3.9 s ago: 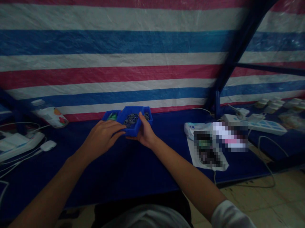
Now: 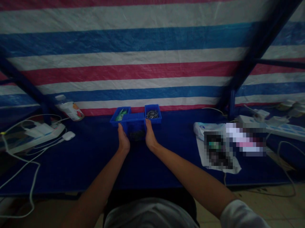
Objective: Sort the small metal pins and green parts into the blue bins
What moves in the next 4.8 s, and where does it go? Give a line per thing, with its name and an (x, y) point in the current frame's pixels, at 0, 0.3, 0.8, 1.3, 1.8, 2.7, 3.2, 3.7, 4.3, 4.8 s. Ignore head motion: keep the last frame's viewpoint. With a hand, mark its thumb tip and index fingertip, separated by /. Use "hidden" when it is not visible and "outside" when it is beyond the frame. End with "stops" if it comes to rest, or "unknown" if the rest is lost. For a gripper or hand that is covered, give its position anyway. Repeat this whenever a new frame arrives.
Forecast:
blue plastic bin: (136, 125) (136, 125) (135, 126) (133, 126) (130, 123) (136, 111) (136, 114) stops
blue plastic bin: (153, 113) (153, 113) (153, 113) (153, 113) (153, 113) (152, 114) (154, 115) (156, 117) (158, 118) (154, 118)
bunch of small metal pins: (152, 114) (152, 114) (152, 114) (152, 114) (152, 114) (152, 114) (153, 116) (155, 118) (158, 119) (153, 119)
bunch of small metal pins: (136, 135) (137, 137) (135, 139) (136, 144) (136, 144) (136, 144) (136, 144) (136, 144) hidden hidden
left hand: (119, 121)/(127, 115) (118, 122)/(127, 116) (117, 124)/(126, 116) (117, 124)/(127, 117) (113, 123)/(123, 115) (139, 119)/(138, 116) (142, 121)/(140, 116) (167, 161)/(167, 152) (151, 144)/(150, 136) (149, 144)/(149, 138)
right hand: (147, 119)/(141, 118) (147, 119)/(141, 118) (147, 121)/(141, 119) (147, 120)/(141, 117) (142, 121)/(140, 114) (159, 113)/(162, 112) (159, 114)/(161, 117) (160, 115)/(162, 118) (163, 114)/(167, 112) (157, 118)/(165, 108)

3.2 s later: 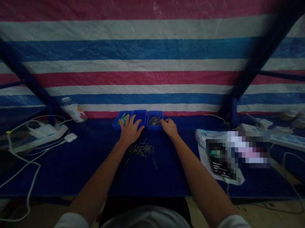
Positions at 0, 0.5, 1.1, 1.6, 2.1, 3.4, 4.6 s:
blue plastic bin: (155, 120) (157, 122) (160, 123) (155, 123) (153, 124) (148, 126) (144, 126)
bunch of small metal pins: (155, 121) (157, 123) (160, 124) (155, 124) (151, 126) (146, 139) (145, 143)
left hand: (144, 125)/(142, 121) (168, 168)/(168, 158) (152, 149)/(151, 141) (150, 150)/(150, 143) (149, 150)/(150, 147) (151, 154)/(150, 151) (151, 151)/(139, 133)
right hand: (161, 120)/(163, 123) (162, 120)/(163, 124) (165, 120)/(169, 118) (159, 123)/(167, 113) (157, 124)/(162, 111) (152, 126)/(156, 114) (147, 128)/(152, 119)

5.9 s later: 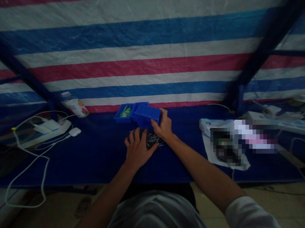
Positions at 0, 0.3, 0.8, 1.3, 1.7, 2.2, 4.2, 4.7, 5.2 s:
blue plastic bin: (147, 117) (148, 116) (151, 114) (156, 112) (150, 116) (145, 118) (164, 105) (163, 109) (161, 109)
left hand: (156, 143)/(147, 129) (155, 142)/(147, 130) (155, 142)/(147, 129) (153, 140)/(146, 128) (154, 140)/(148, 128) (151, 139)/(145, 127) unknown
right hand: (151, 119)/(156, 108) (152, 118)/(158, 108) (154, 117)/(161, 106) (162, 110)/(166, 104) (154, 115)/(159, 107) (149, 127)/(155, 111) (171, 106)/(170, 107) (169, 106)/(170, 106) (163, 112)/(170, 106)

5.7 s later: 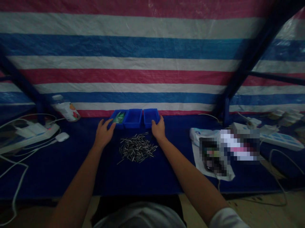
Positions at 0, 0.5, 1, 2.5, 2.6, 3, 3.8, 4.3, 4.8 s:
blue plastic bin: (151, 118) (149, 117) (149, 117) hidden (145, 115) stops
blue plastic bin: (119, 118) (118, 119) (118, 118) (151, 116) (159, 118) (158, 124) (143, 120) (146, 108) (150, 118)
bunch of bagged green parts: (119, 118) (119, 117) (119, 117) (151, 115) (158, 119) (151, 125) (132, 136) (137, 136) (137, 136)
left hand: (114, 122)/(112, 119) (115, 125)/(111, 121) (116, 126)/(113, 122) (144, 130)/(137, 110) (143, 141)/(133, 116) (144, 161)/(138, 132) (142, 146)/(129, 126) (137, 139)/(126, 125) (123, 131)/(116, 123)
right hand: (153, 119)/(159, 113) (149, 120)/(155, 114) (150, 120)/(155, 114) (164, 109)/(160, 106) (167, 112)/(170, 108) (158, 120)/(174, 115) (139, 129)/(147, 108) (142, 116)/(152, 93) (161, 112)/(162, 106)

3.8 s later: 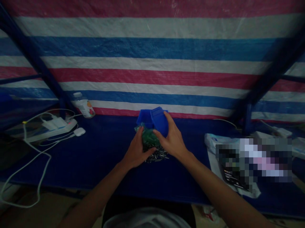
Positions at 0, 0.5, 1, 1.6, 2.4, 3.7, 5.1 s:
blue plastic bin: (160, 122) (164, 109) (164, 120) (127, 105) (132, 118) stops
left hand: (154, 148)/(143, 126) (149, 140)/(140, 125) (137, 131)/(130, 122) (127, 115)/(120, 114) (128, 124)/(126, 122) (138, 142)/(135, 132) unknown
right hand: (155, 131)/(163, 110) (160, 117)/(170, 94) (176, 114)/(176, 109) (168, 117)/(172, 110) (159, 127)/(160, 122) (170, 134)/(172, 131) (177, 127)/(176, 125)

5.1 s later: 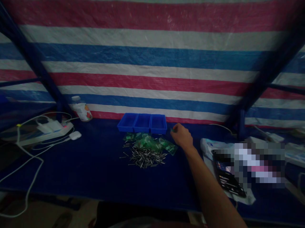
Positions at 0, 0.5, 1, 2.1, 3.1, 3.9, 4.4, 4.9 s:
small clear bag with green part: (172, 131) (165, 127) (147, 136) (145, 131) stops
right hand: (174, 132)/(174, 130) (163, 127)/(163, 125) (146, 135)/(145, 132) (144, 134)/(144, 134) (145, 135)/(147, 138) (149, 129)/(145, 131) (148, 129)/(144, 137) (147, 132)/(150, 129)

